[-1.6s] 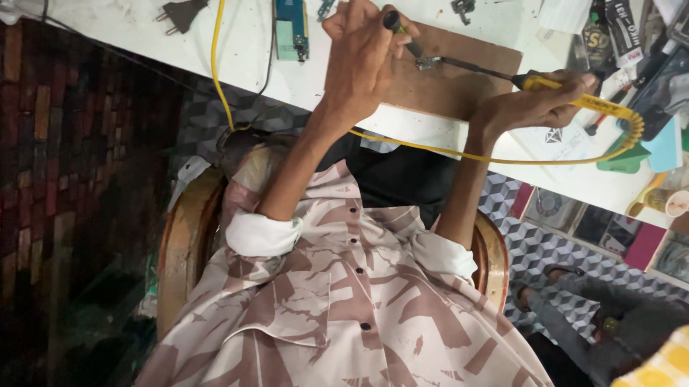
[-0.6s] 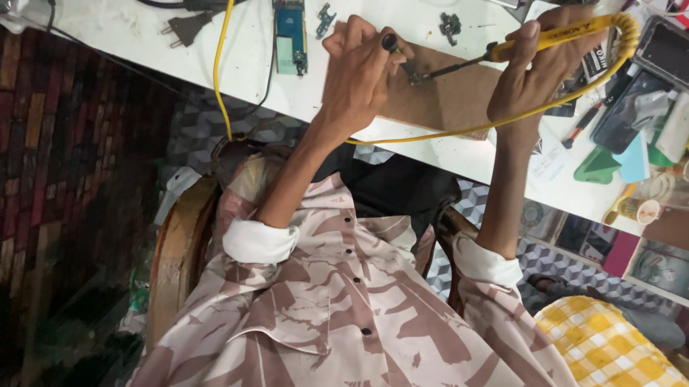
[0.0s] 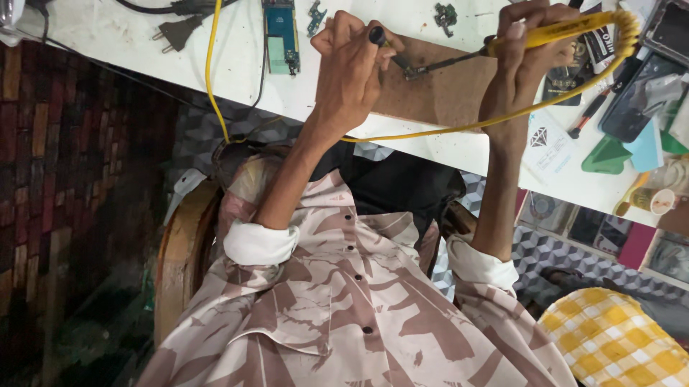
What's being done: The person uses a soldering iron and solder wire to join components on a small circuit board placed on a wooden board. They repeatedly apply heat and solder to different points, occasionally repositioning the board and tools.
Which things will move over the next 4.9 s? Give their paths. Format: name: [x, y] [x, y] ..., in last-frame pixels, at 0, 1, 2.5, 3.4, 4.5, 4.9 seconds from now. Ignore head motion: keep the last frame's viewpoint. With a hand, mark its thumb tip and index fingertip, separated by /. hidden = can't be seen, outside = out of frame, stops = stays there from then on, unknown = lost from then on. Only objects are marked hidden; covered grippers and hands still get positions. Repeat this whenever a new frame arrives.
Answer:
yellow soldering iron: [511, 42] [510, 57] [516, 48] [504, 42] [549, 102] [520, 83]
black and green screwdriver: [392, 52] [391, 56] [387, 52] [386, 50] [396, 57] [396, 72]
left hand: [383, 48]/[394, 15] [382, 50]/[385, 21] [376, 48]/[390, 29] [375, 51]/[392, 43] [392, 54]/[396, 57] [392, 66]/[392, 70]
right hand: [521, 37]/[538, 9] [504, 41]/[513, 49] [494, 56]/[519, 50] [490, 48]/[500, 29] [559, 102]/[555, 105] [512, 82]/[510, 73]

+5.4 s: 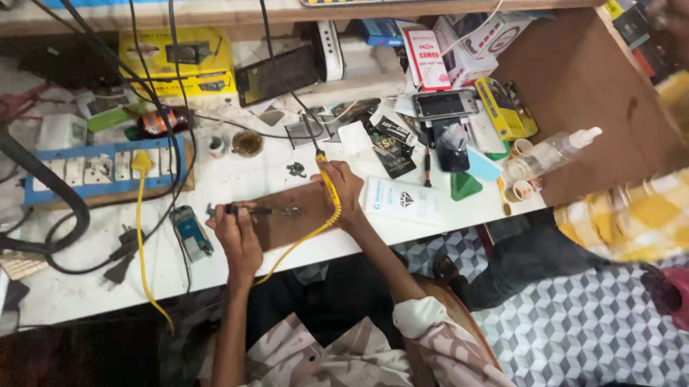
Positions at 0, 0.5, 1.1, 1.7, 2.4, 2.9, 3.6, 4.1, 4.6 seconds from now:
yellow soldering iron: [325, 172] [325, 180] [332, 174] [313, 242] [283, 168] [290, 159] stops
black and green screwdriver: [252, 211] [248, 217] [222, 225] [233, 210] [228, 219] [229, 216] [252, 212] [255, 217] [249, 212]
left hand: [244, 213]/[253, 211] [232, 215]/[245, 217] [199, 226]/[217, 222] [215, 212]/[230, 215] [211, 217]/[225, 218] [215, 209]/[229, 209] [246, 210]/[259, 209] [248, 215]/[260, 215] [235, 214]/[249, 212]
right hand: [324, 178]/[318, 164] [325, 184]/[320, 171] [327, 178]/[327, 168] [299, 246]/[307, 236] [286, 179]/[281, 172] [292, 154]/[284, 154] [292, 160]/[284, 157] [294, 160]/[286, 157] [289, 165]/[282, 159]

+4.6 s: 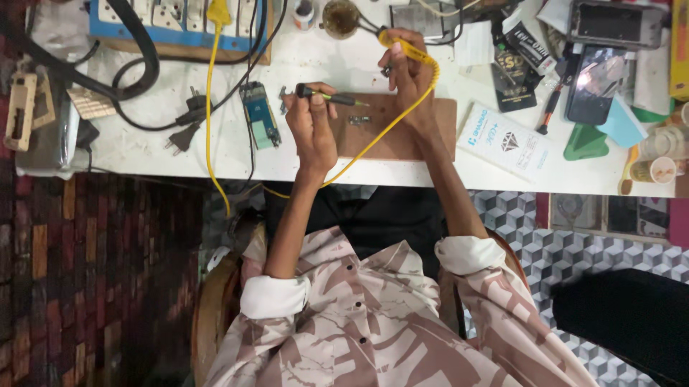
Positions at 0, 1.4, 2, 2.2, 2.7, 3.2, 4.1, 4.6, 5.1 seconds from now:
yellow soldering iron: [395, 42] [469, 101] [463, 96] [461, 95] [456, 93] [452, 94] [454, 98] [446, 108] [410, 101]
black and green screwdriver: [332, 97] [324, 100] [324, 102] [323, 102] [325, 100] [325, 105] [333, 110] [330, 111] [328, 113]
left hand: [316, 94]/[330, 95] [316, 96]/[328, 99] [318, 95]/[326, 96] [317, 96]/[327, 96] [320, 95]/[330, 97] [319, 101]/[333, 104] [327, 109]/[329, 103] [321, 115]/[325, 109] [323, 120]/[328, 112]
right hand: [398, 46]/[390, 34] [494, 93]/[484, 88] [494, 86]/[465, 92] [492, 84]/[463, 90] [487, 81]/[456, 89] [481, 80]/[453, 91] [478, 83]/[452, 96] [468, 91]/[445, 102] [406, 89]/[410, 96]

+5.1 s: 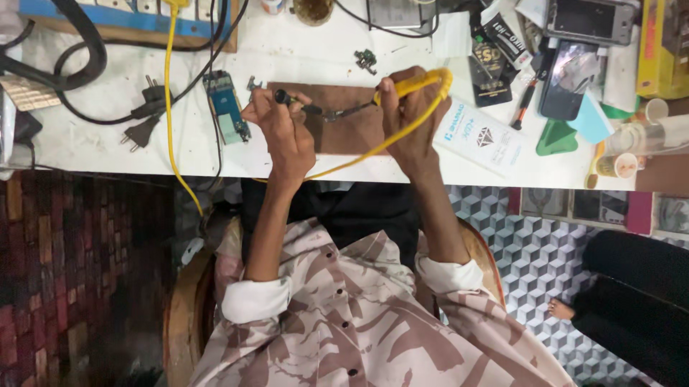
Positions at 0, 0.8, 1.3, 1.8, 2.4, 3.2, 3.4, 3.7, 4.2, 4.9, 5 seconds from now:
yellow soldering iron: [390, 95] [375, 89] [378, 98] [378, 103] [407, 124] [429, 114] [425, 114] [427, 113] [415, 110] [417, 112] [419, 95]
left hand: [297, 111]/[302, 103] [296, 100]/[300, 105] [293, 97]/[304, 98] [293, 95]/[302, 97] [294, 100]/[300, 99] [298, 110]/[300, 90] [295, 103]/[302, 92] [296, 105]/[302, 95] [299, 105]/[300, 94] stops
right hand: [386, 81]/[389, 89] [366, 92]/[376, 88] [364, 97]/[376, 93] [364, 105]/[378, 101] [403, 114]/[405, 119] [453, 109]/[437, 110] [448, 108]/[431, 108] [450, 108]/[432, 105] [426, 96]/[416, 104] [411, 106]/[418, 98] [416, 100]/[426, 88]

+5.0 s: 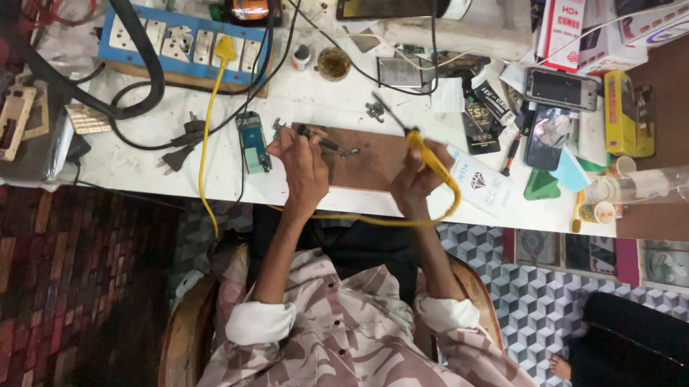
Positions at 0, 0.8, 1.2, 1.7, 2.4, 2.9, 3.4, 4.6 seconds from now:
yellow soldering iron: [418, 143] [384, 95] [380, 99] [390, 97] [423, 131] [421, 158] [403, 168] [420, 185]
black and green screwdriver: [321, 140] [328, 143] [328, 146] [329, 143] [334, 139] [330, 143] [328, 149] [324, 159]
left hand: [315, 140]/[317, 146] [322, 147]/[324, 146] [323, 149]/[325, 145] [328, 149]/[330, 143] [331, 144]/[328, 135] [328, 149]/[333, 144] [326, 153]/[329, 146] [321, 159]/[323, 160]
right hand: [416, 146]/[424, 138] [382, 100]/[378, 89] [375, 104]/[373, 91] [388, 106]/[384, 97] [416, 138]/[418, 125] [399, 166]/[417, 154] [395, 182]/[399, 174] [420, 187]/[421, 183]

